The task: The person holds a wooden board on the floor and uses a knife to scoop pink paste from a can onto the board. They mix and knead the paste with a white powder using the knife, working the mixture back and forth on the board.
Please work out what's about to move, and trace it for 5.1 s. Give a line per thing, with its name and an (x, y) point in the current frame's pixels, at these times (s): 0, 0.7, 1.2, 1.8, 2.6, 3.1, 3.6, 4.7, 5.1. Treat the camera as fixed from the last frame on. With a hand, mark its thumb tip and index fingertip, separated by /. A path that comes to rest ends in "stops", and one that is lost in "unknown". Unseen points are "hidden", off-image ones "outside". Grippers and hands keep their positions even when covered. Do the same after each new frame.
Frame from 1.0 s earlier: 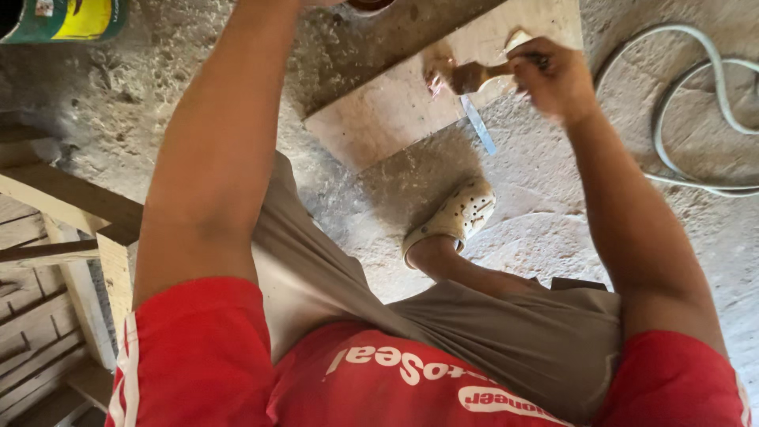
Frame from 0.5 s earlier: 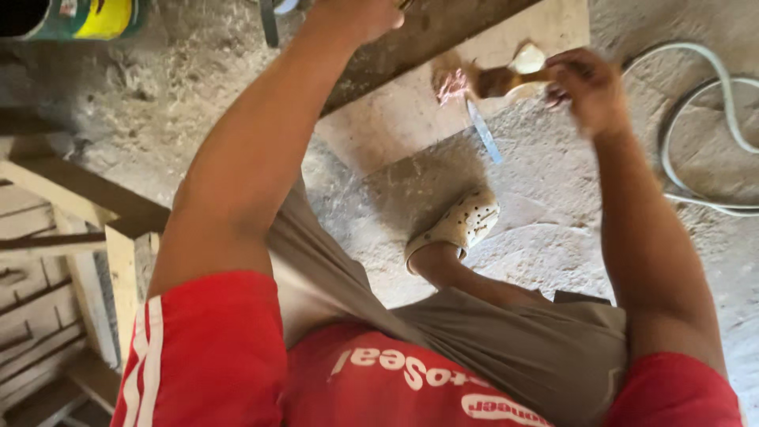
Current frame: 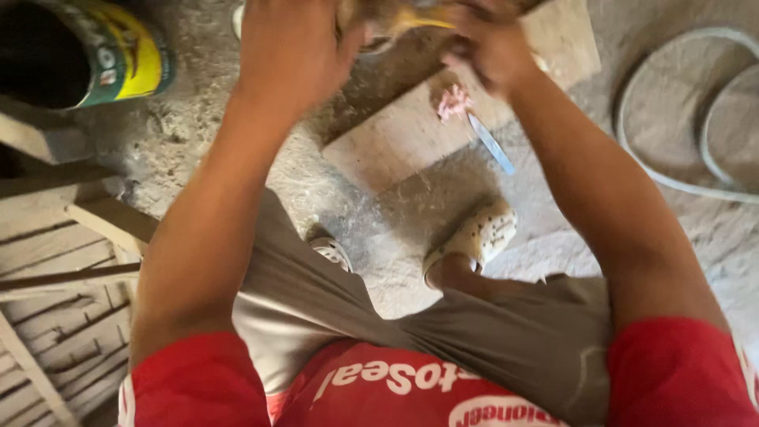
paintbrush with yellow handle: (409, 18) (382, 27) (364, 33) stops
flat metal mixing knife: (490, 142) (500, 156) (512, 110) (514, 114) (510, 117) (499, 119) (533, 111) (510, 114) (519, 111)
open round can with orange sides: (370, 31) (412, 28) (442, 26) stops
left hand: (357, 34)/outside (398, 183)/(382, 121) (413, 174)/(411, 112) (409, 156)/(414, 108) (408, 162)/(408, 116) (407, 146)/(409, 114) (412, 166)/(412, 115) (413, 142)/(418, 103) (415, 148)/(417, 106)
right hand: (468, 17)/(461, 8) (499, 155)/(502, 147) (518, 149)/(511, 129) (517, 144)/(512, 117) (517, 144)/(515, 123) (504, 142)/(502, 127) (518, 135)/(516, 117) (510, 142)/(499, 113) (515, 139)/(498, 109)

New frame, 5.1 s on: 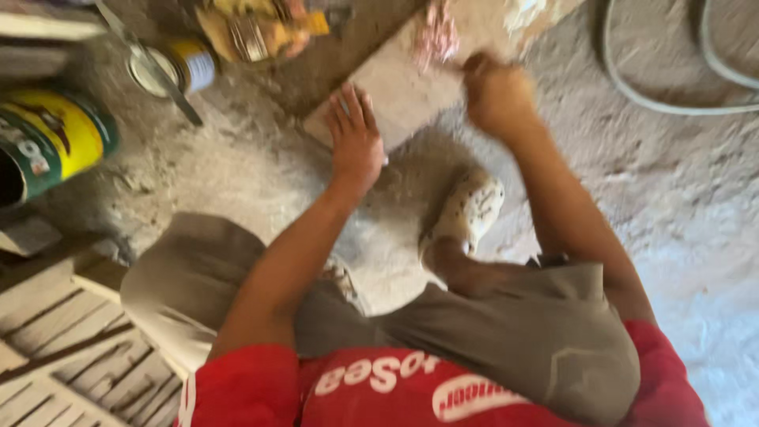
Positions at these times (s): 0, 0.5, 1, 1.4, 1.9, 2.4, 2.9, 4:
flat metal mixing knife: (459, 68) (451, 77) (446, 52) (457, 80) (466, 53) (448, 70) (450, 88) (465, 66)
left hand: (375, 132)/(360, 90) (373, 131)/(362, 93) (381, 149)/(362, 95) (380, 146)/(360, 95) (380, 149)/(359, 95) (377, 141)/(357, 92) (376, 135)/(361, 90) (377, 158)/(359, 113)
right hand: (473, 95)/(445, 67) (475, 103)/(462, 79) (472, 94)/(451, 73) (474, 95)/(460, 78) (476, 85)/(466, 67) (473, 91)/(460, 70) (474, 105)/(453, 70) (471, 85)/(473, 69)

